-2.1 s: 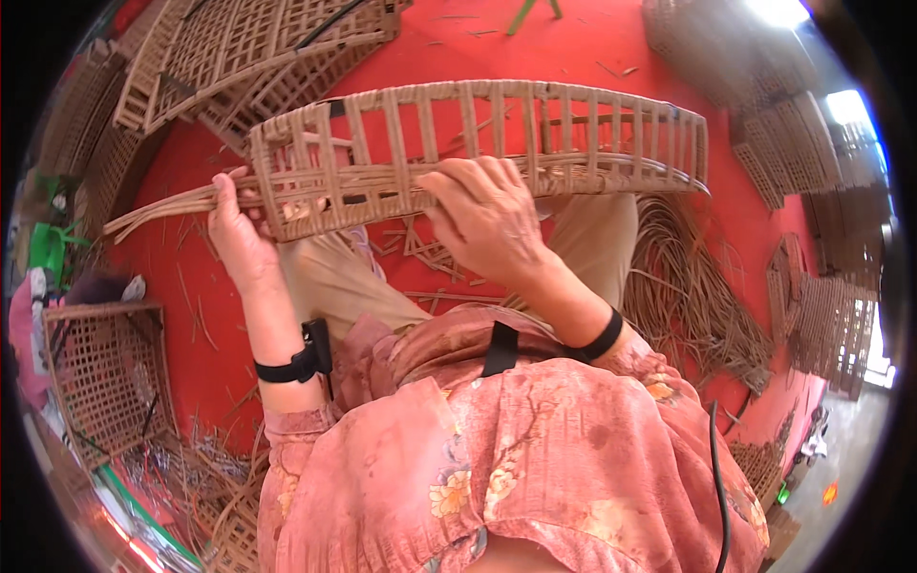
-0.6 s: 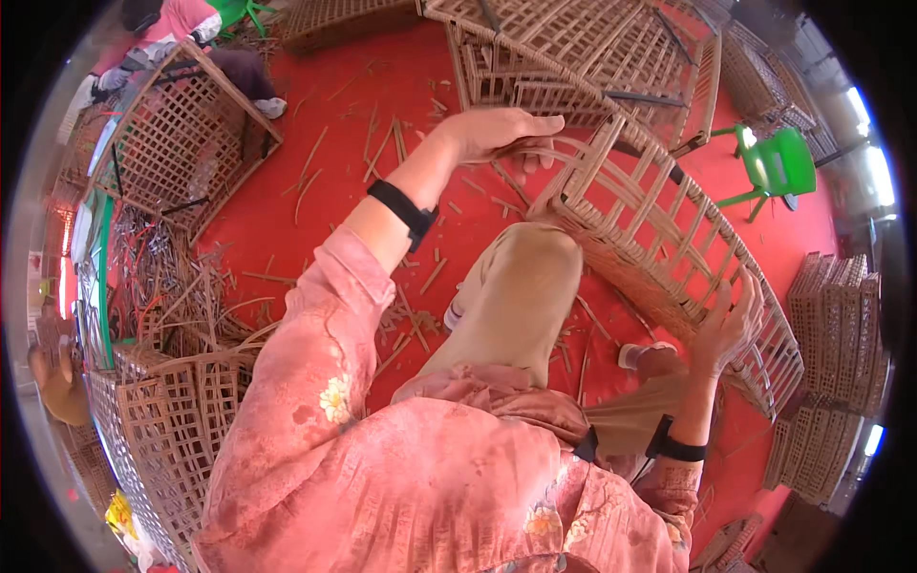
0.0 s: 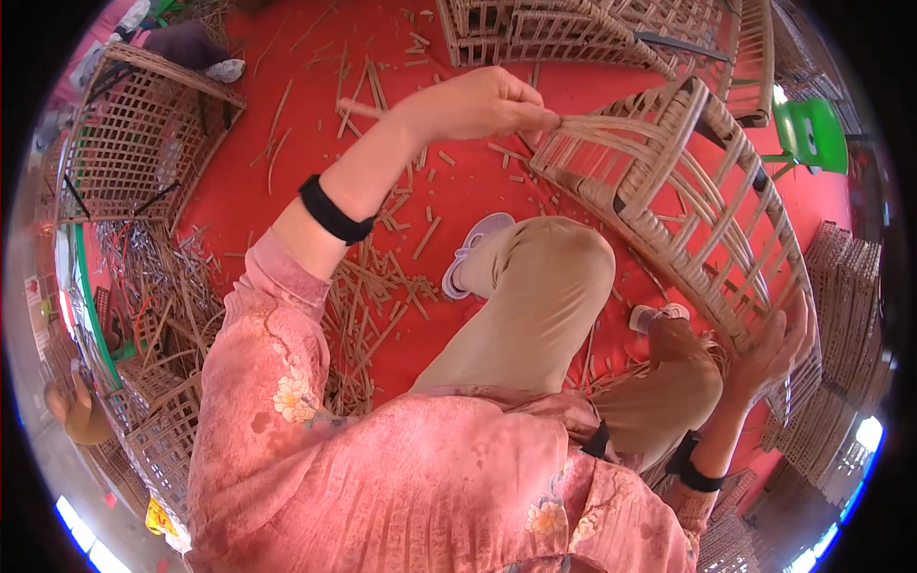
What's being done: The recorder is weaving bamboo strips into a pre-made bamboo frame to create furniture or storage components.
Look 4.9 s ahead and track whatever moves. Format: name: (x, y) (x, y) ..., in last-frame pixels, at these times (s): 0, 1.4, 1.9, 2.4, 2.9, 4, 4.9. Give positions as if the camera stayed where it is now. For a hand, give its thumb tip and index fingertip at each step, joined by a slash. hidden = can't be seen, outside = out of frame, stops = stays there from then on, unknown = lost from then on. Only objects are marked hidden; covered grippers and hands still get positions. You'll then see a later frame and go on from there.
curved woven bamboo lattice frame: (709, 222) (720, 244) (765, 279) (756, 284) (766, 303) (747, 286) (752, 288)
left hand: (558, 129)/(537, 146) (446, 103)/(440, 92) (693, 251)/(701, 197) (705, 332)/(740, 290) (719, 345)/(754, 333) (753, 364)/(769, 371) (754, 362)/(771, 370)
right hand: (780, 313)/(798, 291) (765, 299)/(799, 281) (723, 284)/(752, 269) (723, 337)/(759, 328) (731, 361)/(765, 358) (753, 409)/(764, 395) (766, 406)/(769, 400)

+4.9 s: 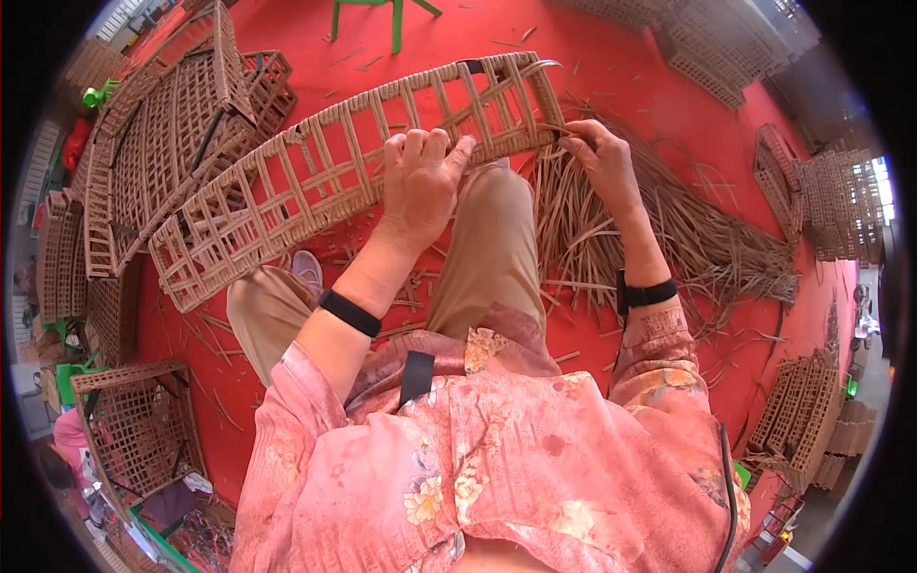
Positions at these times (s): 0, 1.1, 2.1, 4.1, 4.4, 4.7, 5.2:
curved woven bamboo lattice frame: (351, 165) (343, 168) (315, 169) (291, 164) (285, 163) (268, 172) (257, 187)
left hand: (452, 163)/(472, 139) (461, 220)/(477, 177) (396, 211)/(397, 177) (268, 199)/(251, 164) (270, 201)/(260, 178) (234, 221)/(213, 201) (219, 247)/(206, 231)
right hand: (566, 138)/(570, 129) (510, 205)/(518, 176) (443, 211)/(435, 181) (290, 191)/(271, 158) (289, 193)/(269, 170) (287, 208)/(267, 189) (244, 234)/(220, 213)

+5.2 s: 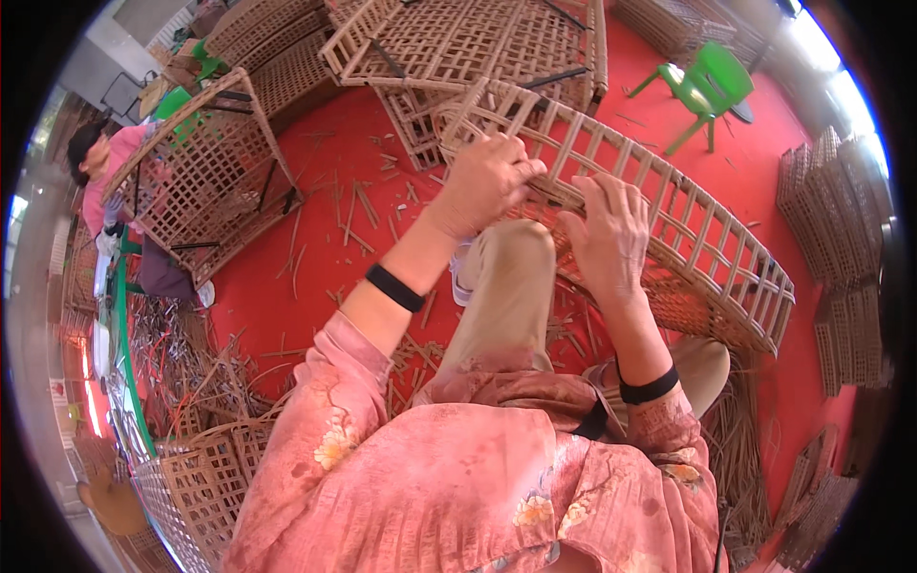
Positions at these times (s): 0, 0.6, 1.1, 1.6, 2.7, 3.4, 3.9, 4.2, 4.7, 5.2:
curved woven bamboo lattice frame: (623, 201) (621, 199) (633, 206) (629, 209) (604, 206) (616, 210) (618, 210) (620, 215) (598, 199) (595, 198)
left hand: (526, 189)/(539, 169) (460, 117)/(454, 113) (444, 108)/(439, 101) (419, 138)/(415, 127) (499, 195)/(513, 170) (572, 227)/(586, 190) (577, 229)/(597, 200) (563, 222)/(584, 197) (558, 201)/(577, 179) (646, 212)/(636, 201)
right hand: (576, 213)/(584, 182) (540, 191)/(550, 165) (465, 170)/(475, 138) (457, 175)/(463, 158) (601, 246)/(616, 213) (648, 263)/(655, 241) (655, 271)/(677, 249) (687, 292)/(696, 274) (639, 271)/(647, 250) (688, 395)/(690, 390)

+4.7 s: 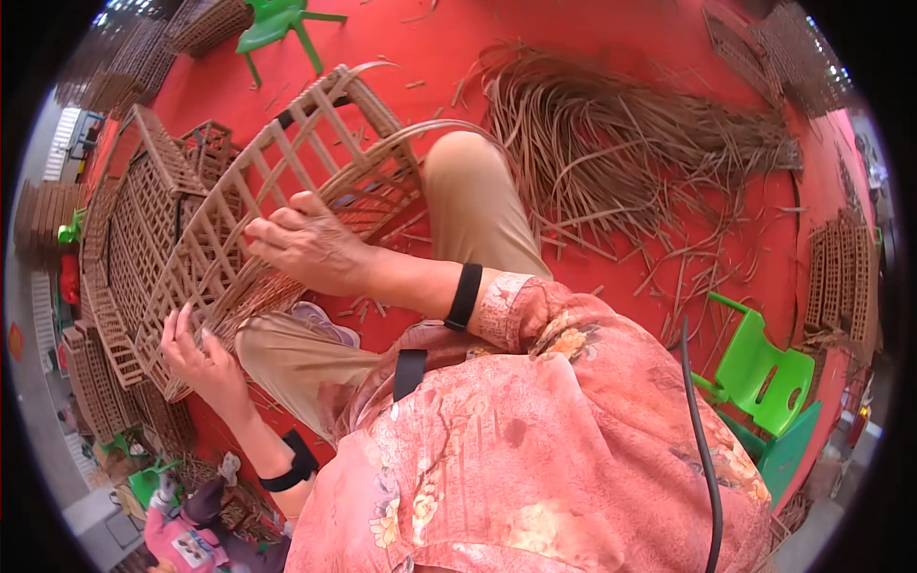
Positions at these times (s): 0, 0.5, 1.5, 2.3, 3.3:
curved woven bamboo lattice frame: (272, 215) (272, 215) (273, 236) stops
long thin bamboo weaving strip: hidden hidden (561, 46) (323, 344) (415, 158)
left hand: (210, 323)/(193, 305) (221, 248)/(216, 251) (239, 229)/(234, 228) (271, 380)/(268, 368) (374, 166)/(374, 161)
right hand: (279, 263)/(259, 250) (545, 159)/(542, 154) (576, 64)/(565, 71) (383, 314)/(391, 310) (435, 123)/(441, 124)

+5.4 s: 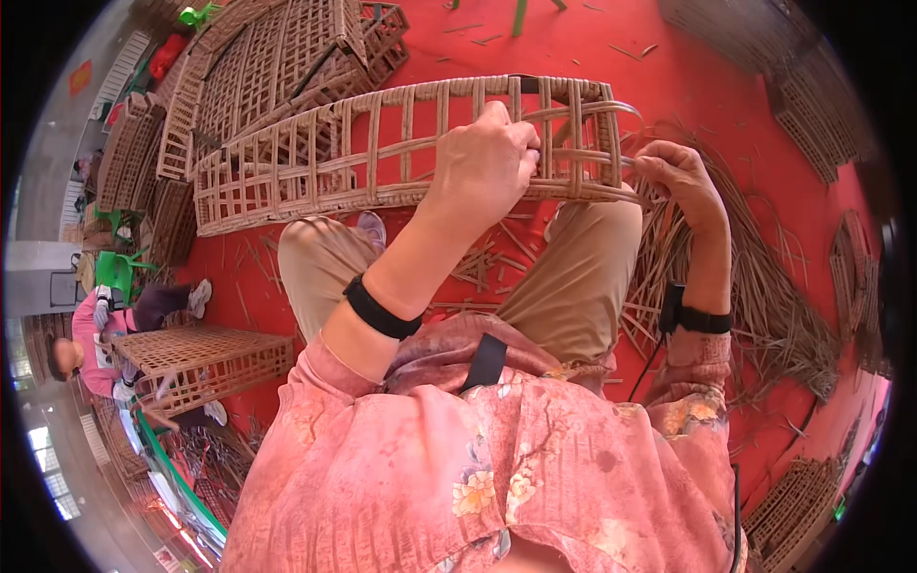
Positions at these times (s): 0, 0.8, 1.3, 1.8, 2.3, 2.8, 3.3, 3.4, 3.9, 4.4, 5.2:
long thin bamboo weaving strip: (580, 155) (557, 153) (531, 152) (483, 152) (313, 180) (370, 219) (425, 210) (423, 211) (430, 197) (431, 196) (365, 186)
left hand: (526, 151)/(524, 144) (461, 158)/(466, 138) (423, 159)/(428, 149) (396, 164)/(398, 146) (209, 206)/(203, 201) (296, 185)/(294, 179) (375, 188)/(378, 177) (373, 184)/(380, 173) (358, 189)/(360, 173) (357, 186)/(361, 182) (309, 196)/(308, 185)
right hand: (637, 158)/(636, 164) (643, 158)/(639, 163) (653, 164)/(652, 170) (631, 156)/(628, 133) (389, 160)/(385, 123) (428, 263)/(429, 253) (458, 230)/(471, 243) (453, 230)/(467, 241) (485, 208)/(489, 219) (482, 206)/(486, 218) (412, 181)/(426, 181)

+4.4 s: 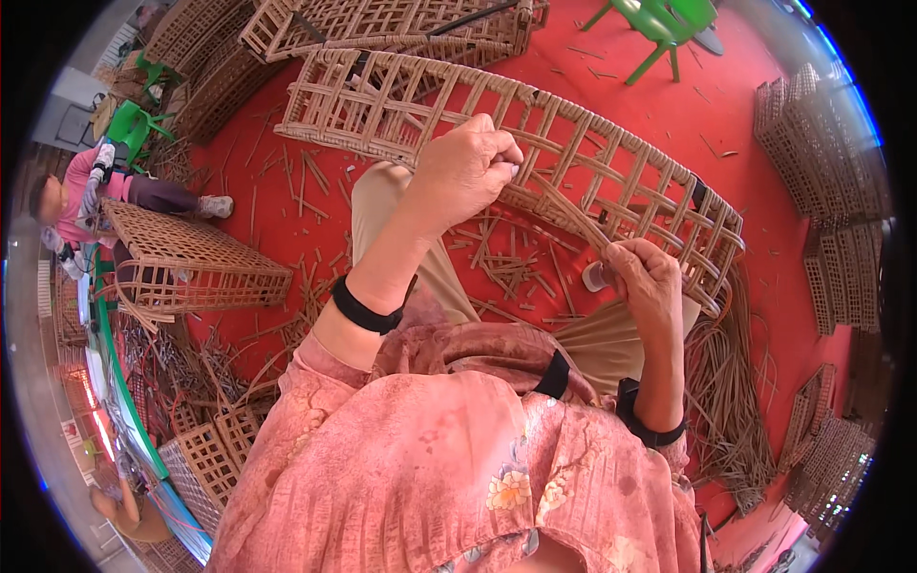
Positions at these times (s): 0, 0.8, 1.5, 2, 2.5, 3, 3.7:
long thin bamboo weaving strip: (573, 213) (523, 172) (515, 158) (419, 130) (304, 123) (441, 166) (422, 144)
left hand: (507, 164)/(509, 162) (451, 145)/(453, 134) (443, 139)/(445, 132) (312, 117)/(311, 115) (239, 107)/(236, 104) (410, 132)/(417, 116) (382, 123)/(383, 102)
right hand: (612, 246)/(604, 255) (577, 195)/(579, 199) (579, 186)/(582, 185) (549, 180)/(544, 145) (352, 145)/(358, 139) (464, 183)/(471, 194) (451, 157)/(460, 165)

